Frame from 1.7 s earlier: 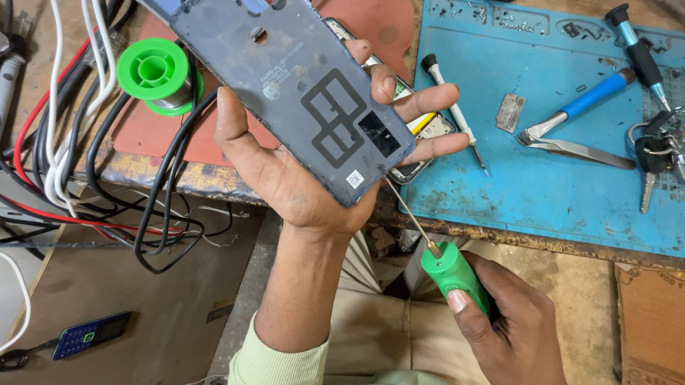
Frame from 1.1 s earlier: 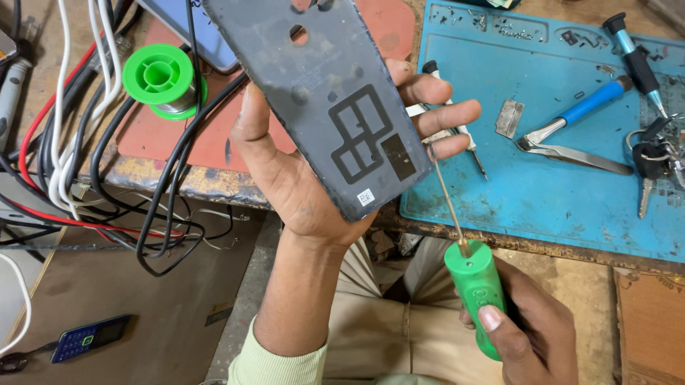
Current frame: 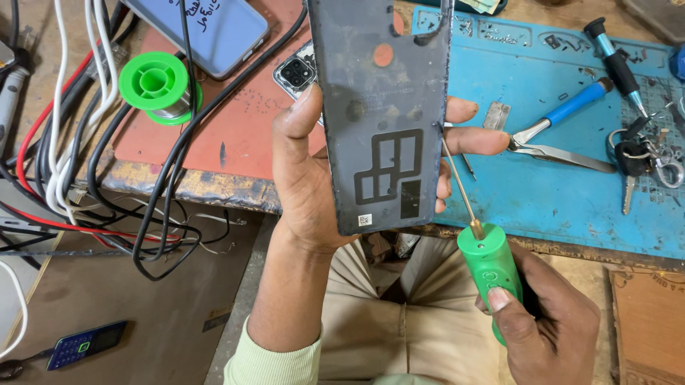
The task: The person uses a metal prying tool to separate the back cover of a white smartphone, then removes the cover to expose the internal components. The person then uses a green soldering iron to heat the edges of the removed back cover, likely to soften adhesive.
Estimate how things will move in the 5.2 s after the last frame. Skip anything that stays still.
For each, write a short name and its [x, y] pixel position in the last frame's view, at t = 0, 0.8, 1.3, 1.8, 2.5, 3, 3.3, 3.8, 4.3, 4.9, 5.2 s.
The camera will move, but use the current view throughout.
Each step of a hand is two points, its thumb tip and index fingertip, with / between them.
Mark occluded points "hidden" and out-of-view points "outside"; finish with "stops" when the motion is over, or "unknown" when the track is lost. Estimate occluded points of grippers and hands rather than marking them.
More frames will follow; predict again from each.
gray phone back cover: [383, 105] [390, 113] [389, 117] [391, 117] [392, 116] [396, 121] [401, 124] stops
green tool with thin metal tip: [490, 267] [497, 264] [497, 256] [501, 249] [503, 247] [506, 247] [514, 244] [503, 238] stops
left hand: [304, 80]/[448, 117] [301, 89]/[428, 85] [298, 92]/[428, 93] [300, 94]/[430, 91] [307, 95]/[437, 75] [305, 97]/[434, 113] [311, 100]/[444, 112] [316, 100]/[443, 117] [316, 102]/[443, 115] [317, 106]/[436, 122] [315, 105]/[437, 109]
right hand: [495, 288]/[498, 245] [501, 286]/[500, 243] [501, 279]/[501, 236] [510, 275]/[508, 229] [510, 273]/[507, 227] [516, 272]/[512, 225] [521, 272]/[520, 223] [508, 263]/[510, 220] stops

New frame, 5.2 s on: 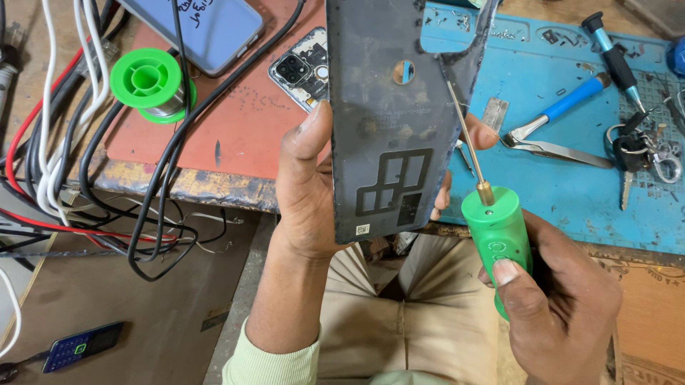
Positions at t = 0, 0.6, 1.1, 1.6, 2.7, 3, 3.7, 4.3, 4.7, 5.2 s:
gray phone back cover: [397, 120] [394, 121] [356, 126] [336, 149] [325, 174] [321, 173] [321, 120] [285, 111] [278, 117] [279, 118]
green tool with thin metal tip: [499, 233] [495, 233] [492, 230] [493, 243] [478, 258] [519, 267] [469, 196] [421, 273] [417, 281] [414, 281]
left hand: [310, 101]/[434, 104] [304, 99]/[432, 108] [260, 118]/[379, 95] [254, 124]/[393, 53] [253, 141]/[399, 58] [285, 93]/[420, 41] [200, 150]/[338, 48] [171, 122]/[334, 45] [165, 141]/[329, 51] [164, 147]/[328, 52]
right hand: [506, 259]/[506, 214] [503, 258]/[505, 214] [497, 262]/[503, 215] [498, 273]/[503, 227] [479, 283]/[494, 235] [524, 286]/[512, 232] [412, 204]/[443, 174] [419, 297]/[431, 248] [417, 304]/[431, 252] [412, 306]/[425, 256]

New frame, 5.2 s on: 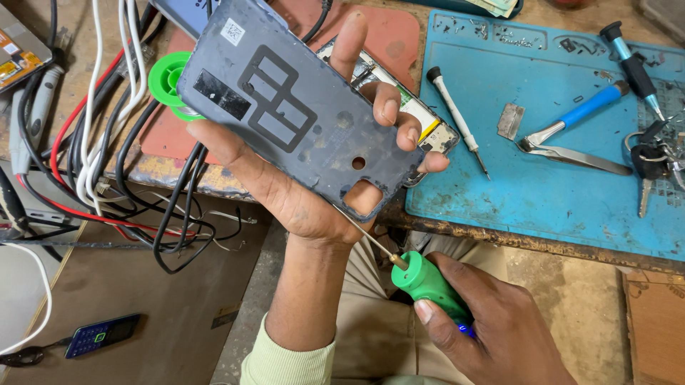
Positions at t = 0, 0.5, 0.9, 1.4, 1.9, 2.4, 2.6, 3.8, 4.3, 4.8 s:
gray phone back cover: [302, 118] [308, 118] [308, 117] [306, 114] [306, 115] [308, 112] [308, 111] [313, 107] stops
green tool with thin metal tip: [426, 283] [430, 282] [427, 281] [442, 290] [434, 287] [455, 293] [456, 296] [446, 277] [452, 268] [448, 271]
left hand: [194, 142]/[351, 57] [199, 130]/[362, 60] [196, 127]/[362, 55] [193, 125]/[356, 41] [189, 130]/[356, 41] [196, 124]/[359, 44] [197, 122]/[359, 42] [201, 115]/[367, 47] [204, 110]/[376, 71] [206, 114]/[377, 69]
right hand: [423, 308]/[438, 259] [429, 307]/[442, 256] [430, 308]/[440, 254] [444, 318]/[454, 265] [433, 315]/[443, 259] [455, 321]/[465, 267] [455, 322]/[468, 270] [447, 296]/[454, 254] [452, 290]/[466, 243] [446, 293]/[463, 246]

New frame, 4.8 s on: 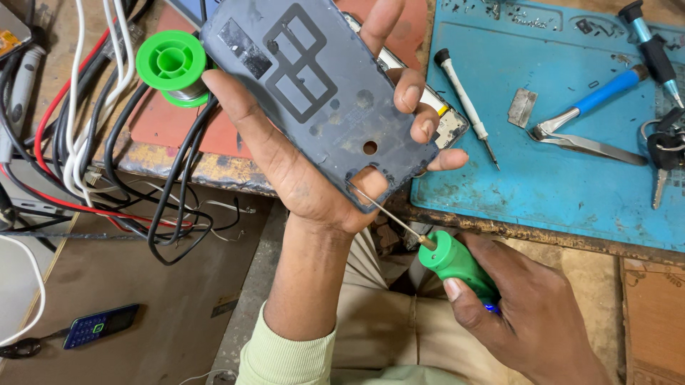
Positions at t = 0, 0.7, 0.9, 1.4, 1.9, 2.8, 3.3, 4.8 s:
gray phone back cover: [319, 90] [319, 90] [314, 90] [313, 92] [303, 96] [298, 99] [297, 100] [277, 111]
green tool with thin metal tip: [453, 263] [449, 262] [448, 266] [452, 272] [464, 272] [442, 276] [442, 278] [454, 278]
left hand: [199, 98]/[384, 49] [204, 94]/[373, 65] [198, 98]/[374, 40] [198, 102]/[372, 28] [188, 108]/[354, 19] [182, 120]/outside [182, 129]/[336, 14] [168, 160]/[288, 22]
right hand: [450, 285]/[468, 237] [447, 284]/[458, 237] [445, 288]/[458, 241] [449, 291]/[462, 246] [459, 293]/[469, 249] [440, 294]/[449, 250] [445, 294]/[446, 252] [454, 296]/[448, 256]

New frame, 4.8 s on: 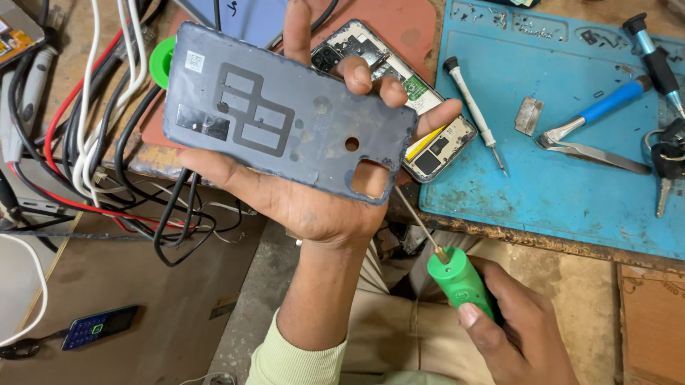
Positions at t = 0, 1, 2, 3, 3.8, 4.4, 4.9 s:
gray phone back cover: [289, 115] [286, 115] [273, 123] [271, 125] [299, 108] [310, 101] [322, 99]
green tool with thin metal tip: [459, 283] [442, 267] [441, 263] [439, 268] [452, 276] [456, 277] [460, 277]
left hand: [180, 163]/[303, 29] [178, 160]/[302, 27] [174, 182]/[279, 41] [172, 185]/[263, 29] [193, 124]/[307, 24] [205, 114]/[335, 26] [210, 101]/[357, 22]
right hand: [459, 302]/[452, 261] [444, 292]/[457, 241] [445, 288]/[457, 241] [445, 291]/[458, 249] [457, 299]/[463, 248] [463, 300]/[473, 252] [463, 300]/[475, 252]

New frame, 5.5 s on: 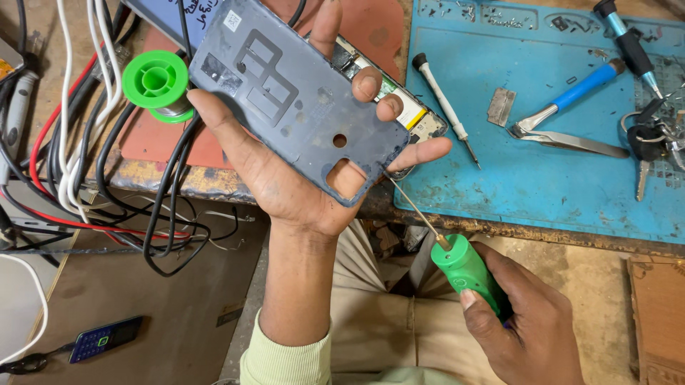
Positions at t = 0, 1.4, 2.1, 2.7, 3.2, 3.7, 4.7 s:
gray phone back cover: [296, 99] [276, 109] [283, 107] [291, 107] [293, 109] [311, 122] [284, 130]
green tool with thin metal tip: [463, 271] [439, 278] [456, 271] [462, 276] [468, 275] [469, 272] [447, 284]
left hand: [187, 99]/[329, 24] [179, 123]/[328, 82] [178, 120]/[334, 89] [195, 105]/[338, 99] [195, 99]/[344, 102] [207, 85]/[356, 111] [178, 110]/[318, 126]
right hand: [468, 293]/[478, 247] [441, 301]/[450, 256] [458, 292]/[469, 248] [462, 298]/[471, 251] [468, 297]/[480, 250] [474, 297]/[486, 251] [450, 308]/[452, 261]

